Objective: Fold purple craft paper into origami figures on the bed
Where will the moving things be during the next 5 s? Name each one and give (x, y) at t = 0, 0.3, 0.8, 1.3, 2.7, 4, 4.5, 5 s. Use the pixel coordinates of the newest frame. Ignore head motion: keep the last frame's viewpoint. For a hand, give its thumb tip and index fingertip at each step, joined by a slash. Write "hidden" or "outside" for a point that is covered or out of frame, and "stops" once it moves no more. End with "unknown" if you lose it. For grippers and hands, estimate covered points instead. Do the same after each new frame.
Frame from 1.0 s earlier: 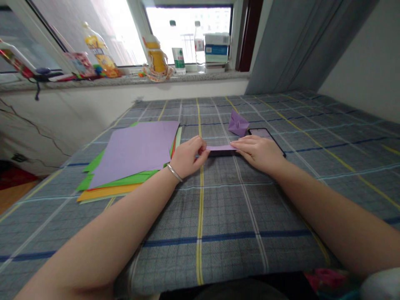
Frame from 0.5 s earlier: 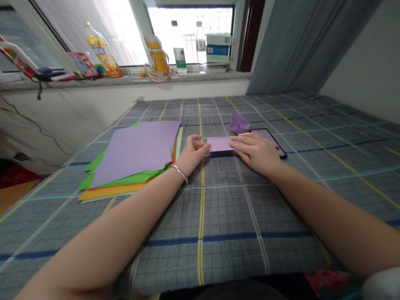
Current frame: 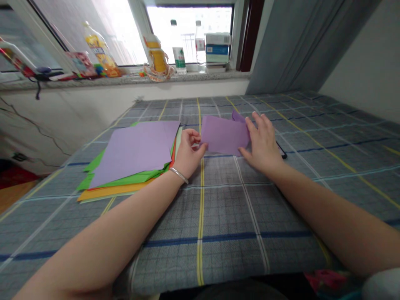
folded purple paper sheet: (224, 135) (226, 139) (229, 157) (227, 161) (222, 153) stops
left hand: (205, 146)/(198, 136) (203, 147)/(208, 140) (217, 163)/(219, 136) (217, 164)/(223, 152) (214, 163)/(223, 154) (218, 166)/(221, 152) (218, 168)/(220, 152) (213, 162)/(217, 152)
right hand: (241, 147)/(242, 121) (254, 142)/(247, 141) (246, 153)/(241, 155) (239, 167)/(222, 160) (231, 163)/(234, 168) (232, 156)/(238, 160) stops

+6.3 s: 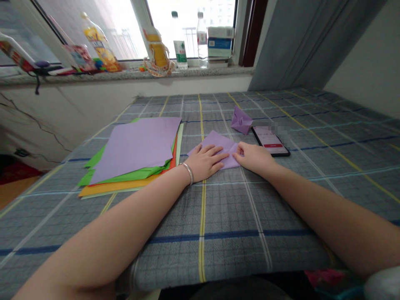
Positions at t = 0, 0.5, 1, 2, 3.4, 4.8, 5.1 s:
left hand: (223, 164)/(229, 155) (224, 164)/(228, 156) (226, 170)/(229, 156) (220, 163)/(222, 155) (218, 170)/(227, 159) (224, 169)/(226, 165) (226, 162)/(223, 161)
right hand: (234, 154)/(237, 155) (227, 162)/(231, 156) (229, 167)/(231, 155) (229, 166)/(231, 156) (252, 165)/(252, 153) (235, 165)/(234, 165) (232, 161)/(232, 162)

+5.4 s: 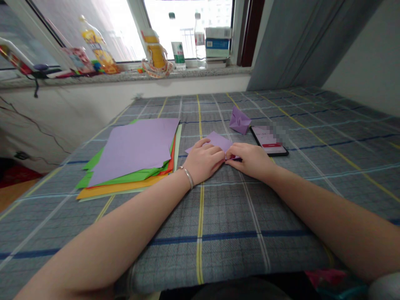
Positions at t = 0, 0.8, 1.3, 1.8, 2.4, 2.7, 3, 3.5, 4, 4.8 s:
left hand: (225, 159)/(222, 159) (222, 157)/(221, 159) (215, 151)/(214, 152) (213, 152)/(212, 151) (222, 157)/(222, 157) (223, 158)/(222, 159) (221, 158)/(220, 159) (214, 155)/(214, 157) (208, 152)/(209, 154) (217, 155)/(217, 145)
right hand: (228, 161)/(229, 160) (230, 157)/(235, 158) (243, 149)/(246, 150) (246, 145)/(248, 141) (230, 156)/(231, 157) (227, 158)/(229, 160) (228, 159)/(229, 160) (235, 154)/(233, 155) (240, 148)/(238, 149) (239, 149)/(238, 150)

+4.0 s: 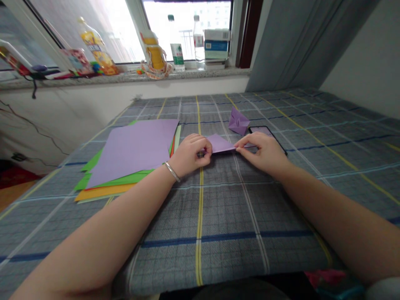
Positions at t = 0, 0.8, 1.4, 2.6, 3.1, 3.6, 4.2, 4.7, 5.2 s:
folded purple paper sheet: (220, 145) (221, 143) (215, 142) (212, 127) (212, 131) (220, 142) (225, 159) stops
left hand: (208, 153)/(209, 155) (216, 156)/(217, 146) (209, 153)/(212, 150) (205, 135)/(209, 135) (206, 134)/(212, 132) (208, 144)/(205, 132) (197, 146)/(192, 128) (221, 167)/(226, 153) (220, 172)/(224, 155)
right hand: (239, 149)/(238, 150) (238, 150)/(237, 151) (243, 150)/(241, 149) (237, 144)/(251, 115) (234, 147)/(239, 125) (236, 145)/(237, 137) (241, 158)/(240, 155) (240, 159)/(239, 152) (242, 158)/(241, 134)

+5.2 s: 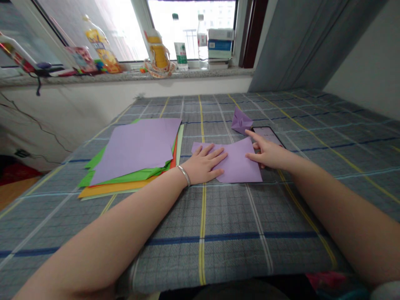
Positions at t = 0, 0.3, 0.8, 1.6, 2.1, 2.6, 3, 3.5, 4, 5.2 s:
left hand: (222, 171)/(227, 155) (223, 171)/(227, 154) (223, 174)/(228, 155) (221, 174)/(228, 155) (222, 175)/(223, 150) (219, 180)/(223, 152) (223, 171)/(223, 153) unknown
right hand: (245, 158)/(244, 134) (253, 155)/(238, 154) (247, 170)/(244, 170) (238, 166)/(239, 170) (232, 162)/(234, 164) (231, 162)/(237, 163) (232, 163)/(236, 160) (232, 162)/(236, 158) (232, 161)/(235, 156) (242, 173)/(237, 169)

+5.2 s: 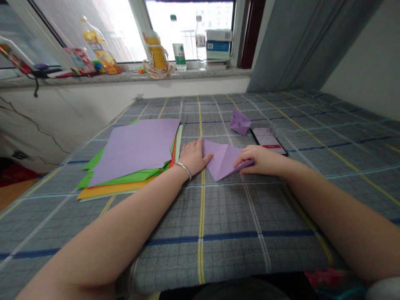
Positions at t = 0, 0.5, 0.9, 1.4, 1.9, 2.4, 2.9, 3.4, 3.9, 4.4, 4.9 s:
left hand: (211, 154)/(202, 137) (202, 152)/(202, 133) (226, 173)/(226, 158) (223, 164)/(225, 151) (221, 183)/(220, 152) (224, 180)/(219, 151) (224, 181)/(220, 151) (225, 178)/(223, 155) (228, 176)/(224, 155) (230, 178)/(224, 155) (229, 181)/(223, 154)
right hand: (241, 173)/(235, 169) (241, 168)/(240, 172) (242, 169)/(239, 171) (240, 166)/(237, 165) (231, 160)/(237, 161) (229, 161)/(234, 160) (227, 161)/(234, 160) (227, 161)/(234, 159) (228, 160)/(232, 155) (229, 173)/(232, 155) (233, 168)/(239, 138)

